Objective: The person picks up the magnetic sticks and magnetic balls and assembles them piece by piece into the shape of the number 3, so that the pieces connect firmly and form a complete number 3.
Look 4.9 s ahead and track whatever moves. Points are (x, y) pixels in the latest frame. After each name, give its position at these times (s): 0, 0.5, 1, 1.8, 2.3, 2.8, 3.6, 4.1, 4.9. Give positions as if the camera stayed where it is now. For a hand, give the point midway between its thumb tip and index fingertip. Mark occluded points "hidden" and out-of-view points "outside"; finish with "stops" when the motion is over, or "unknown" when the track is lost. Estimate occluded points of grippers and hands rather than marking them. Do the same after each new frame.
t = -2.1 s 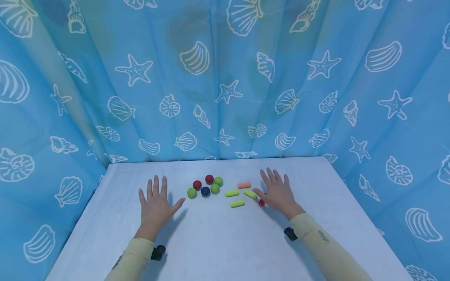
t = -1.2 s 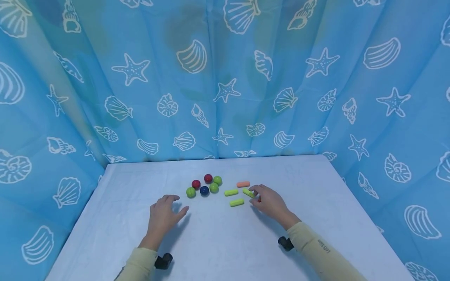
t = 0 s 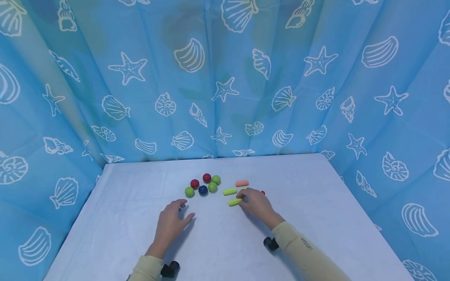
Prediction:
yellow-green magnetic stick: (235, 202) (234, 204) (232, 206) (226, 213) (223, 217) (219, 221) (215, 223) stops
left hand: (195, 206) (198, 208) (201, 209) (207, 211) (211, 214) (214, 216) stops
right hand: (241, 199) (241, 201) (239, 205) (234, 211) (231, 215) (227, 218) (223, 220) (222, 219) (223, 198)

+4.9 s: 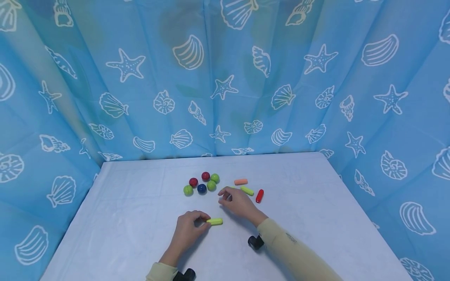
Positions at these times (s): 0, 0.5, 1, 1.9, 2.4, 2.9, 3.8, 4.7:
green magnetic ball: (212, 185) (212, 185) (211, 185) (212, 190) (214, 196) (218, 202) (226, 210) (227, 215)
right hand: (222, 197) (219, 185) (215, 183) (215, 187) (218, 193) (221, 198) (228, 207) (229, 211)

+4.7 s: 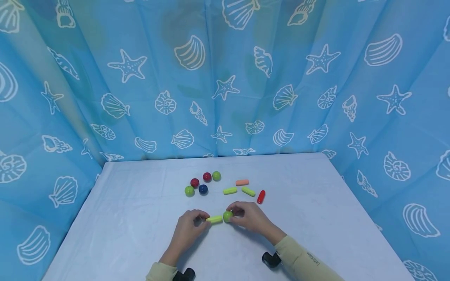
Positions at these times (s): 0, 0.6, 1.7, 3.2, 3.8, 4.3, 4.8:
left hand: (214, 216) (214, 216) (214, 215) (191, 193) (193, 187) stops

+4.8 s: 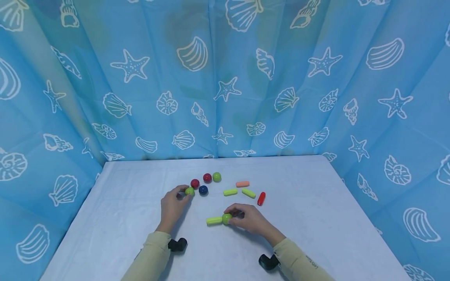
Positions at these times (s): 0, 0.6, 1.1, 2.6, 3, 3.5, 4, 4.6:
green magnetic ball: (189, 192) (190, 195) (192, 198) (196, 212) (197, 215) (199, 219) stops
left hand: (195, 188) (196, 192) (197, 195) (202, 207) (202, 211) (204, 214) stops

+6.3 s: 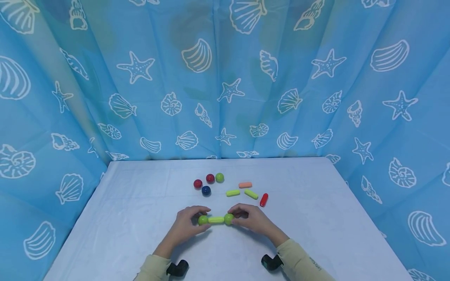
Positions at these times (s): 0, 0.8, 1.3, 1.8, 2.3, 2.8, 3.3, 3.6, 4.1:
left hand: (215, 214) (227, 212) (230, 213) stops
right hand: (233, 214) (233, 214) (234, 214) (234, 214) (234, 214) (236, 206) (238, 194) (237, 191) (235, 190)

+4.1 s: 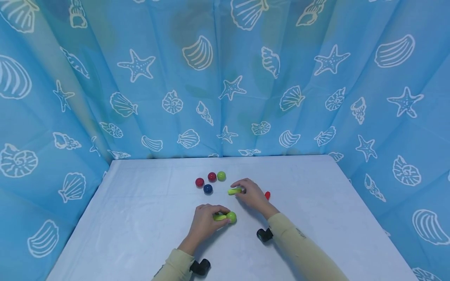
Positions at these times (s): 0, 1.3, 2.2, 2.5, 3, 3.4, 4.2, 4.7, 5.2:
yellow-green magnetic stick: (235, 191) (234, 197) (234, 200) (235, 200) (233, 201) (232, 202) (230, 204) stops
right hand: (236, 189) (234, 195) (235, 198) stops

